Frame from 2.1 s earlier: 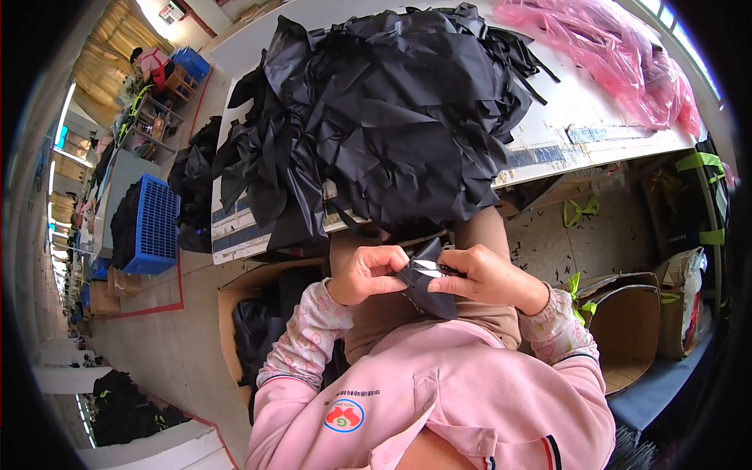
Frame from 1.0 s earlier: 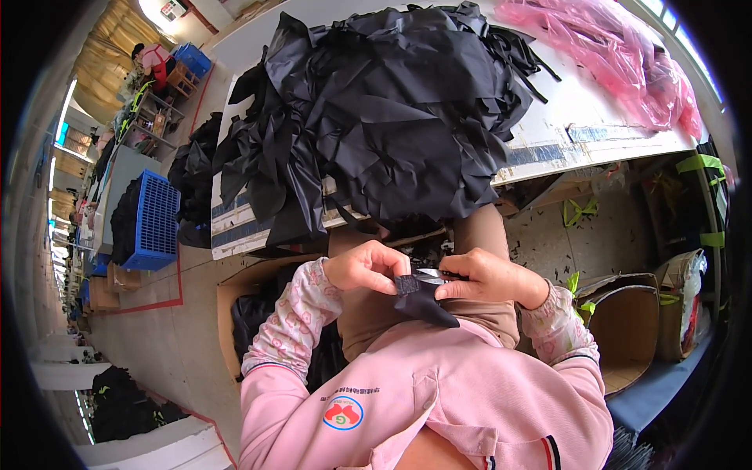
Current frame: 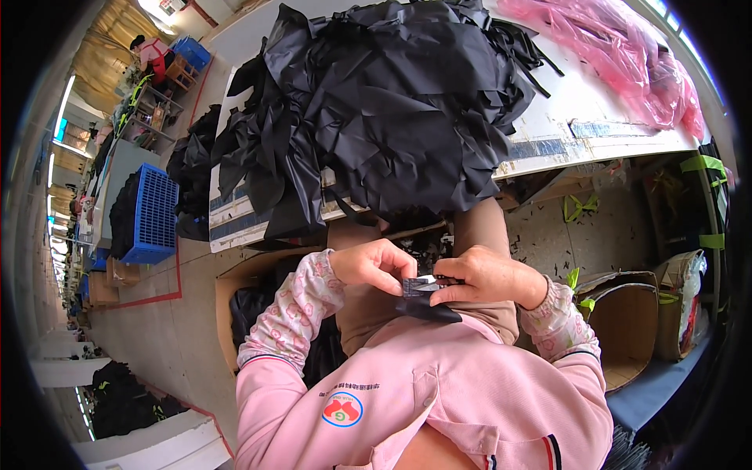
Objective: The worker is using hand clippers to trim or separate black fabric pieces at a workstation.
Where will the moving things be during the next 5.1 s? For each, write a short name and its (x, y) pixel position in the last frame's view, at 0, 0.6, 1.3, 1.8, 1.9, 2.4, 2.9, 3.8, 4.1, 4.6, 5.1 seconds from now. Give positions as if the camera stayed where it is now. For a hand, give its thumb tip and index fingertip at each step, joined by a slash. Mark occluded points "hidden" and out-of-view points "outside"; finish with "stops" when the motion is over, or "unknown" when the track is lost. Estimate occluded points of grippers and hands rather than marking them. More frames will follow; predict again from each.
metal thread clippers: (436, 282) (431, 285) (431, 249) (430, 251) (430, 251) (466, 216) (454, 197) (455, 224) (442, 238) (474, 236) (493, 234)
black fabric piece: (424, 305) (426, 309) (419, 245) (419, 263) (419, 265) (368, 270) (299, 284) hidden hidden hidden hidden
black fabric piece: hidden hidden hidden hidden hidden hidden hidden (418, 255) (398, 251) (427, 270) (413, 247)
left hand: (400, 295)/(403, 294) (402, 301)/(399, 296) (409, 254)/(411, 250) (412, 259)/(413, 256) (412, 258)/(412, 256) (321, 293)/(318, 289) (319, 322)/(310, 316) (368, 235)/(379, 228) (351, 221)/(374, 219) (403, 257)/(423, 260) (382, 236)/(396, 226)
right hand: (435, 305)/(449, 285) (432, 305)/(449, 286) (422, 271)/(448, 257) (420, 271)/(448, 258) (422, 270)/(449, 259) (457, 228)/(471, 220) (437, 203)/(450, 213) (447, 229)/(443, 223) (427, 258)/(424, 243) (441, 254)/(444, 236) (460, 246)/(462, 231)

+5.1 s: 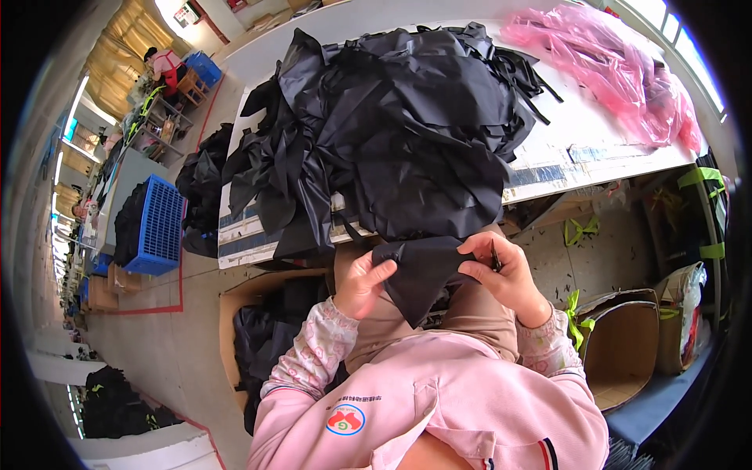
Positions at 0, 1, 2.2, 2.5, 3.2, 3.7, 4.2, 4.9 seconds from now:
metal thread clippers: (495, 257) (448, 264) (452, 263) (453, 260) (459, 235) (432, 270) stops
black fabric piece: (419, 270) (422, 255) (432, 279) (434, 282) (427, 265) (412, 257) (409, 260) (415, 259)
left hand: (390, 259)/(403, 250) (408, 266)/(404, 239) (422, 286)/(421, 271) (421, 284)/(419, 275) (405, 271)/(404, 261) (400, 267)/(397, 257) (403, 270)/(400, 261) (412, 276)/(411, 269)
right hand: (463, 269)/(465, 254) (425, 266)/(431, 249) (431, 266)/(441, 265) (430, 268)/(439, 265) (446, 251)/(455, 234) (424, 282)/(430, 279) (416, 287)/(426, 292) (418, 284)/(440, 287)

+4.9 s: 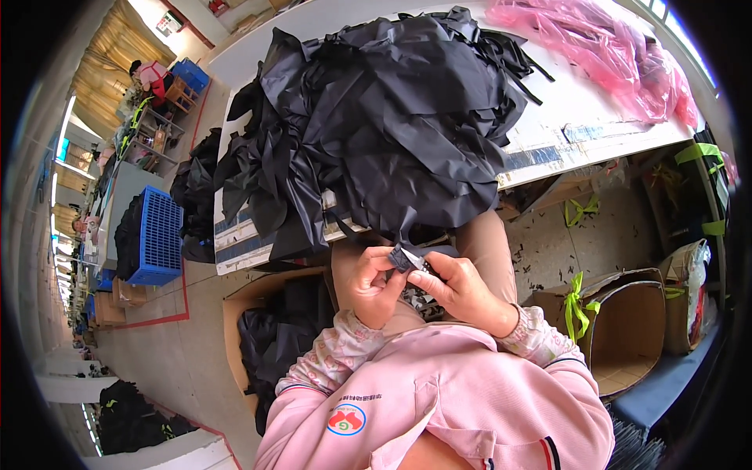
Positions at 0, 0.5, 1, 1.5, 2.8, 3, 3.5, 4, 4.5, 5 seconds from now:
metal thread clippers: (423, 266) (427, 264) (437, 270) (435, 275) (432, 303) (434, 304) (431, 305) (434, 276) stops
black fabric piece: (408, 254) (413, 255) (422, 280) (429, 293) (429, 329) (430, 330) (432, 332) (425, 260) (429, 275) (430, 286)
left hand: (407, 271)/(404, 264) (410, 275)/(407, 269) (407, 285)/(411, 275) (412, 296)/(417, 285) (403, 320)/(403, 317) (403, 322)/(403, 320) (405, 325)/(409, 324) (408, 271)/(413, 264) (413, 275)/(416, 268) (415, 276)/(417, 270)
right hand: (411, 279)/(435, 281) (416, 278)/(430, 287) (429, 290)/(452, 279) (430, 294)/(453, 280) (436, 327)/(448, 305) (438, 326)/(453, 305) (436, 326)/(450, 308) (427, 297)/(449, 278) (429, 293)/(450, 279) (427, 288)/(452, 278)

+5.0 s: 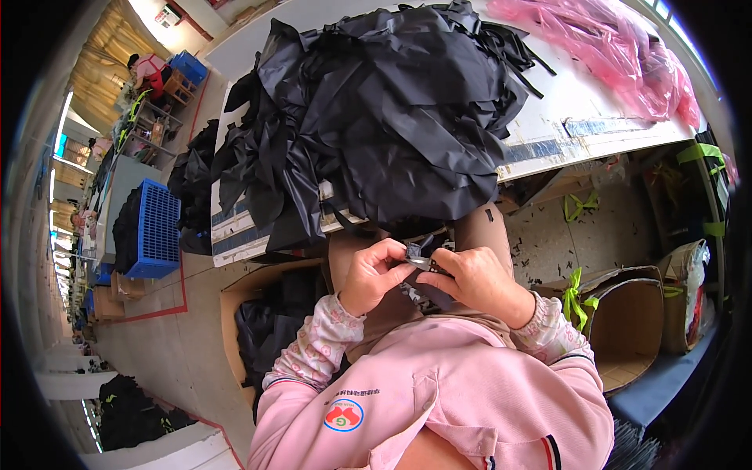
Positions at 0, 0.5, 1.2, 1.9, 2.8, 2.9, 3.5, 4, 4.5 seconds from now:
metal thread clippers: (429, 264) (471, 216) (455, 207) (424, 324) (490, 196) (465, 191) (446, 189) (466, 210) (446, 204)
black fabric piece: (428, 278) (363, 285) hidden hidden hidden hidden hidden hidden hidden
black fabric piece: hidden (443, 166) (442, 164) (452, 232) (391, 242) (365, 224) (400, 268) (400, 249) (388, 240)
left hand: (412, 268)/(414, 262) (322, 310)/(319, 304) (344, 244)/(358, 239) (423, 225)/(465, 212) (406, 271)/(418, 213) (405, 270)/(406, 220) (359, 240)/(378, 231) (338, 227)/(349, 214) (329, 225)/(334, 210)
right hand: (424, 281)/(449, 271) (463, 230)/(477, 223) (448, 217)/(453, 207) (425, 333)/(415, 323) (452, 206)/(466, 214) (426, 202)/(438, 218) (433, 196)/(432, 199) (436, 232)/(436, 209) (424, 212)/(418, 191)

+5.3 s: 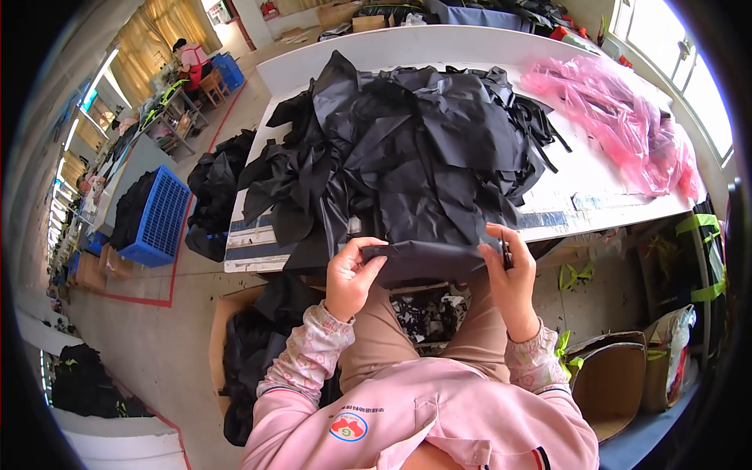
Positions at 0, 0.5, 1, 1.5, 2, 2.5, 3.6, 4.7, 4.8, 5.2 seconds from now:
metal thread clippers: (505, 250) (440, 270) (451, 277) (455, 280) (460, 265) (460, 269) (434, 290) (452, 292) (452, 295) (449, 299)
black fabric piece: (431, 258) (422, 278) (421, 287) (440, 305) (441, 301) (424, 282) (424, 276) (433, 292) (433, 298) (434, 304)
left hand: (384, 261)/(384, 241) (412, 281)/(414, 267) (410, 276)/(417, 274) (422, 299)/(424, 284) (423, 296)/(425, 287) (411, 285)/(410, 279) (419, 293)/(418, 285) (423, 303)/(425, 296) (422, 305)/(427, 297) (427, 315)/(433, 307)
right hand: (481, 252)/(488, 237) (430, 274)/(438, 263) (431, 285)/(438, 276) (434, 284)/(444, 282) (434, 282)/(438, 272) (450, 279)/(452, 274) (422, 303)/(443, 302) (444, 308)/(465, 303) (446, 312)/(466, 303) (444, 317)/(464, 306)

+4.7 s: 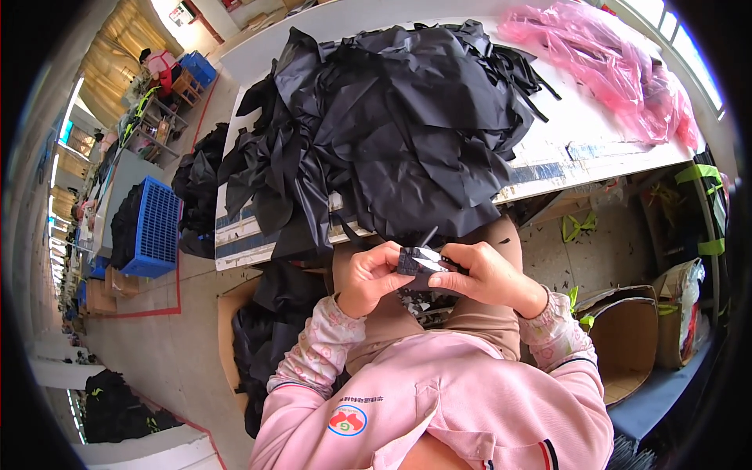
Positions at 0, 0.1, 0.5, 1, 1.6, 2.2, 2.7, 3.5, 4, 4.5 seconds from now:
metal thread clippers: (441, 263) (441, 267) (439, 271) (447, 276) (434, 303) (432, 308) (442, 274) (435, 269) (440, 269) (471, 219)
black fabric piece: (419, 266) (420, 271) (424, 277) (423, 298) (412, 329) (410, 331) (420, 289) (422, 277) (416, 280) (346, 293)
left hand: (410, 279)/(411, 270) (410, 280)/(414, 272) (418, 290)/(422, 281) (410, 301)/(414, 293) (408, 318)/(407, 316) (411, 325)/(409, 322) (415, 278)/(419, 272) (419, 275)/(419, 268) (411, 272)/(410, 267) (309, 344)/(306, 340)
right hand: (433, 282)/(457, 274) (435, 287)/(458, 274) (435, 292)/(456, 277) (444, 297)/(463, 282) (439, 326)/(451, 301) (437, 330)/(448, 308) (436, 297)/(458, 280) (428, 289)/(450, 274) (432, 286)/(457, 275) (463, 228)/(476, 220)

